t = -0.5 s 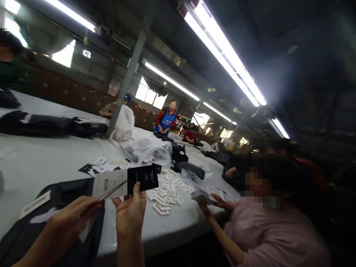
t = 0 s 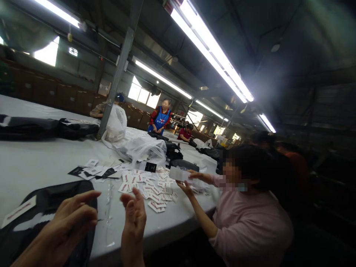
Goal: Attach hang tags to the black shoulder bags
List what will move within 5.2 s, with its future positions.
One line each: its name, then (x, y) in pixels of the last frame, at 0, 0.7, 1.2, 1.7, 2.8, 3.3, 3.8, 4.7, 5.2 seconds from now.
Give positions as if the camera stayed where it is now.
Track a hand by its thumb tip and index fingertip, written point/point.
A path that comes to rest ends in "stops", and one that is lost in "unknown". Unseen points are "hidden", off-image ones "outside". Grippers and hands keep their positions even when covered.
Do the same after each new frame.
black and white hang tag bunch: (121, 195) (127, 224) hidden hidden (95, 202) (96, 204) (105, 194) (94, 194) (97, 196)
black shoulder bag: (47, 219) (47, 219) (47, 219) (47, 219) (53, 213) (52, 218) (44, 230) (36, 224) (41, 223)
left hand: (94, 219)/(95, 215) (90, 215)/(101, 203) unknown
right hand: (131, 202)/(133, 191) (95, 215)/(90, 224) (120, 199)/(115, 209) (100, 208)/(97, 215) (70, 194)/(62, 197) (73, 193)/(65, 196) (72, 188)/(77, 182) (65, 187)/(59, 192) (66, 188)/(63, 191)

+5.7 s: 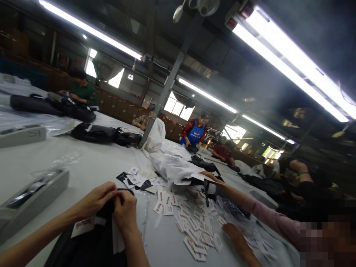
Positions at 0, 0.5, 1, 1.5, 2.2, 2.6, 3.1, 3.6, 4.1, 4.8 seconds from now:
black and white hang tag bunch: (118, 232) (116, 235) (115, 235) (113, 236) (115, 236) (131, 228) (151, 215) (128, 200) (125, 184) (77, 208)
black shoulder bag: (96, 237) (94, 240) (92, 242) (92, 238) (89, 241) (93, 242) (93, 239) (91, 242) stops
left hand: (118, 190)/(114, 196) (117, 189)/(115, 193) (112, 199)/(114, 197) (110, 195)/(112, 197) (109, 195)/(105, 199) (108, 189)/(108, 194) (107, 187)/(115, 184) (118, 204)/(126, 192) (122, 183)/(115, 182) (73, 205)/(83, 193)
right hand: (119, 194)/(113, 193) (115, 196)/(111, 194) (115, 194)/(112, 197) (116, 193)/(112, 198) (116, 195)/(112, 199) (120, 206)/(123, 202) (136, 208)/(134, 202) (138, 181)/(137, 179) (117, 199)/(125, 190) (142, 197)/(149, 191)

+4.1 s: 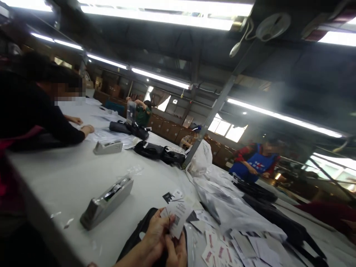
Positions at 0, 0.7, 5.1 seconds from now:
black and white hang tag bunch: (177, 215) (142, 227) hidden
left hand: (176, 214)/(168, 210) (141, 223)/(145, 211) unknown
right hand: (171, 231)/(175, 221) (195, 240)/(201, 235) (319, 195)/(321, 193)

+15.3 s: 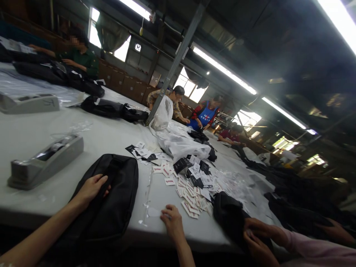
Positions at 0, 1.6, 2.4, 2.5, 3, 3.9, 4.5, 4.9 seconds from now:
black shoulder bag: (105, 202) (109, 188) (116, 175) (113, 178) (106, 194) stops
left hand: (111, 177)/(109, 181) (110, 177)/(110, 184) (115, 173)/(113, 178) (115, 173)/(112, 179) (112, 177)/(107, 183) (102, 170)/(106, 173) (106, 165)/(107, 168) (107, 166)/(107, 168)

